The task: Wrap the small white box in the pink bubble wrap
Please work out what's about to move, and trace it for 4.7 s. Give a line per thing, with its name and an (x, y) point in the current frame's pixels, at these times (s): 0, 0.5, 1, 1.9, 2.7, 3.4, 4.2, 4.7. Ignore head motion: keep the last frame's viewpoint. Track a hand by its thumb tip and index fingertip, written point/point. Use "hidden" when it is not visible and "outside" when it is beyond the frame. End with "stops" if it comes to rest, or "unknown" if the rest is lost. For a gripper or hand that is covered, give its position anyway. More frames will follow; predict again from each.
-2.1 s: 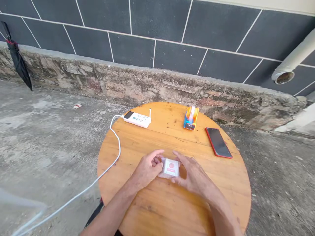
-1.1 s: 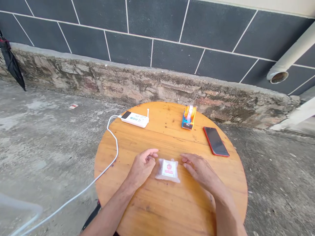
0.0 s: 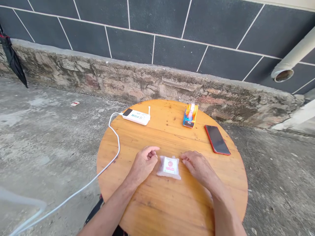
left hand: (156, 156)/(160, 149) (155, 154)/(157, 146) (156, 153)/(156, 144) (152, 182)/(151, 167) (152, 192)/(150, 178) (146, 194)/(145, 178) (143, 184)/(144, 175) (150, 190)/(151, 181)
right hand: (186, 159)/(181, 160) (185, 159)/(181, 160) (186, 159)/(181, 159) (162, 186)/(158, 185) (158, 190)/(153, 195) (164, 197)/(161, 196) (238, 221)/(236, 217) outside

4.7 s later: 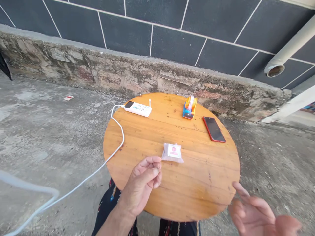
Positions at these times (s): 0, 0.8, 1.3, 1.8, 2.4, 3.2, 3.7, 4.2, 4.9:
left hand: (160, 168)/(160, 161) (155, 178)/(159, 164) (157, 174)/(153, 161) (150, 173)/(155, 160) (149, 172)/(153, 161) (145, 168)/(152, 159) (146, 165)/(150, 157) (173, 200)/(171, 203) (176, 205)/(174, 213)
right hand: (284, 210)/(249, 200) (165, 177)/(158, 179) (175, 169)/(170, 168) (168, 174)/(164, 183) (166, 178)/(160, 180) (226, 184)/(224, 195) (263, 213)/(275, 209) (216, 209)/(213, 211) (176, 205)/(176, 205)

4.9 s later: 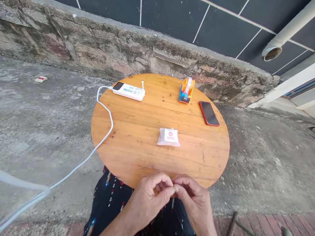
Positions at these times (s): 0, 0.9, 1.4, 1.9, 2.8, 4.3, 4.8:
small white box with red logo: (170, 136) (170, 136) (170, 136) (170, 136) (169, 136) (169, 146) (169, 147)
left hand: (174, 186)/(172, 193) (157, 189)/(155, 203) (163, 203)/(163, 205) (156, 155)/(158, 148) (167, 137)/(164, 125) (160, 154)/(165, 133) (161, 159)/(165, 136)
right hand: (174, 186)/(174, 186) (175, 183)/(171, 191) (175, 180)/(167, 183) (189, 159)/(187, 154) (175, 128)/(172, 131) (185, 108)/(186, 113) (180, 103)/(179, 107)

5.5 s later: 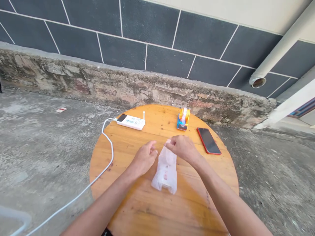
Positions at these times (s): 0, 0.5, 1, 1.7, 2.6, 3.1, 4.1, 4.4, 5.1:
small white box with red logo: (166, 179) (166, 178) (165, 170) (165, 169) (170, 166) (169, 166) (169, 166) (189, 170) (214, 175)
pink bubble wrap sheet: (166, 170) (171, 171) (174, 162) (174, 162) (167, 157) (170, 170) (166, 176) stops
left hand: (155, 152)/(157, 143) (167, 146)/(164, 150) (165, 142)/(163, 143) (163, 151)/(163, 154) (150, 149)/(151, 142) (150, 149)/(151, 143) (150, 150)/(152, 142) (150, 149)/(151, 141) (150, 147)/(151, 138)
right hand: (167, 144)/(172, 148) (182, 152)/(181, 158) (191, 152)/(194, 159) (187, 153)/(190, 161) (177, 165)/(175, 159) (176, 227)/(172, 228) (172, 172)/(168, 155) (192, 176)/(188, 159) (190, 186)/(183, 173)

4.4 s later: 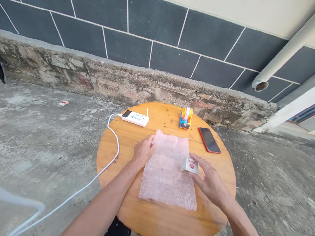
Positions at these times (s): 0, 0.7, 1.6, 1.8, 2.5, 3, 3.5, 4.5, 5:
small white box with red logo: (190, 166) (213, 171) stops
left hand: (153, 145)/(155, 138) (154, 142)/(155, 135) (156, 175)/(166, 164) (160, 168)/(165, 153) (160, 168)/(164, 154) (159, 168)/(164, 154) (159, 152)/(162, 146) (161, 158)/(171, 149) (166, 171)/(176, 166)
right hand: (193, 171)/(190, 155) (191, 180)/(185, 168) (186, 177)/(181, 164) (171, 166)/(169, 154) (178, 159)/(178, 150) (176, 154)/(177, 146) (171, 157)/(169, 148) (164, 198)/(160, 177) (183, 183)/(176, 169)

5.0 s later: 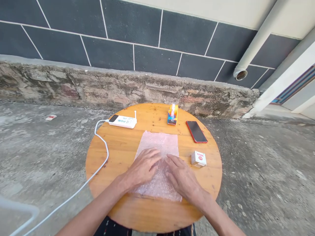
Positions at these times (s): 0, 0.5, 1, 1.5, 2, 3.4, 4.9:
small white box with red logo: (199, 159) (199, 159) (199, 159) (199, 159) (190, 160) (164, 156) (157, 159)
left hand: (154, 166)/(164, 160) (138, 185)/(144, 174) (137, 186)/(143, 171) (134, 180)/(139, 170) (132, 176)/(137, 170) stops
right hand: (171, 174)/(164, 163) (168, 173)/(165, 161) (165, 188)/(159, 176) (205, 167)/(205, 152) (192, 163)/(194, 151) (166, 163)/(168, 149) (161, 165)/(160, 152)

